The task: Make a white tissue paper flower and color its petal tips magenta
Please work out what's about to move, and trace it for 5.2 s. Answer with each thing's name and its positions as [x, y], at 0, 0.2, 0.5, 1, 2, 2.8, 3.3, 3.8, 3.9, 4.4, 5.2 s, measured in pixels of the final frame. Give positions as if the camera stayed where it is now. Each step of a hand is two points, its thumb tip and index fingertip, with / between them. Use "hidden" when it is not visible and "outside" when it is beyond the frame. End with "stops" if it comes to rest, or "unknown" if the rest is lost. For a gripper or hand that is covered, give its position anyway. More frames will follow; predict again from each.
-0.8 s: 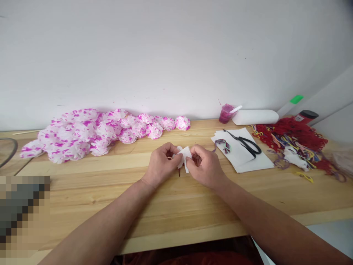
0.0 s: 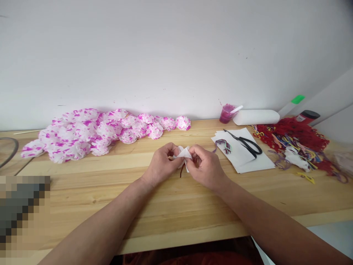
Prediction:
left hand: [184, 158]/[177, 158] [183, 158]/[175, 159] [183, 158]/[181, 153] [186, 156]/[185, 158] [184, 155]/[180, 157] [184, 156]/[179, 158] [183, 154]/[178, 156] [185, 155]/[182, 154] [185, 156]/[183, 154] [183, 156]/[178, 157] [183, 155]/[180, 156]

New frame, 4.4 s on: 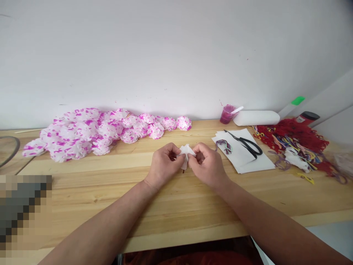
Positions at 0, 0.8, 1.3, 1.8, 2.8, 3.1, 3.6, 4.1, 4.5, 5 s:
left hand: [185, 156]/[179, 157] [185, 155]/[181, 156] [183, 153]/[179, 155] [185, 154]/[181, 154] [185, 153]/[181, 156] [184, 152]/[179, 155] [184, 150]/[179, 155] [181, 146]/[179, 151] [178, 145]/[181, 147] [186, 153]/[183, 146]
right hand: [190, 156]/[195, 159] [190, 155]/[194, 158] [189, 157]/[194, 159] [189, 155]/[194, 158] [187, 154]/[192, 157] [188, 152]/[193, 156] [187, 152]/[192, 156] [186, 158]/[186, 150] [189, 157]/[186, 153] [191, 151]/[190, 148]

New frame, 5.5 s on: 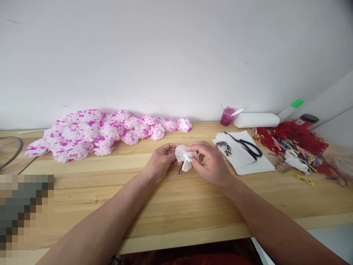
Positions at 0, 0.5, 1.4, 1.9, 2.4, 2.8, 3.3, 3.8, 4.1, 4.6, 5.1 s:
left hand: [186, 153]/[182, 148] [186, 153]/[182, 148] [184, 153]/[185, 150] [187, 153]/[188, 151] [189, 155]/[190, 154] [188, 153]/[189, 153] stops
right hand: [194, 157]/[187, 152] [190, 164]/[186, 150] [188, 158]/[185, 153] [194, 153]/[190, 147] [193, 159]/[192, 157] [191, 159]/[188, 157] [188, 157]/[187, 157] [187, 155]/[186, 156] [186, 156]/[185, 155] [186, 156]/[185, 154] [183, 158]/[183, 152]

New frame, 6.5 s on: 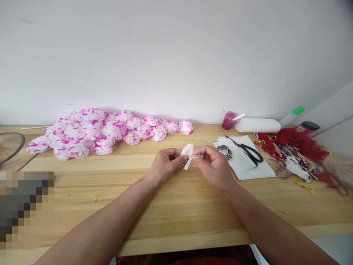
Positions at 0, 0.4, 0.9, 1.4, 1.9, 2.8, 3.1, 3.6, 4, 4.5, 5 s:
white tissue paper flower: [188, 155] [189, 155] [191, 155] [192, 154] [193, 159] [192, 162] stops
left hand: [191, 155]/[186, 161] [186, 151]/[181, 161] [188, 152]/[187, 163] [191, 158]/[192, 160] [189, 156]/[190, 165] [189, 156]/[189, 166] [189, 157]/[189, 166] [190, 161]/[191, 166] [190, 162]/[189, 165] [191, 161]/[191, 163] [187, 163]/[192, 163]
right hand: [194, 156]/[195, 156] [198, 157]/[191, 156] [200, 158]/[192, 157] [197, 159]/[192, 158] [196, 160]/[195, 160] [193, 162]/[193, 162] stops

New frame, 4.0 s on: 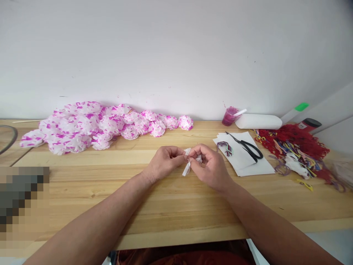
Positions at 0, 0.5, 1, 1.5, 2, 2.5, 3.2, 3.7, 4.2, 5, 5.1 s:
left hand: [189, 157]/[188, 160] [189, 156]/[189, 159] [186, 159]/[191, 159] [186, 159]/[190, 160] [191, 155]/[189, 156] [186, 149]/[184, 159] [187, 150]/[186, 157] [191, 153]/[186, 159] stops

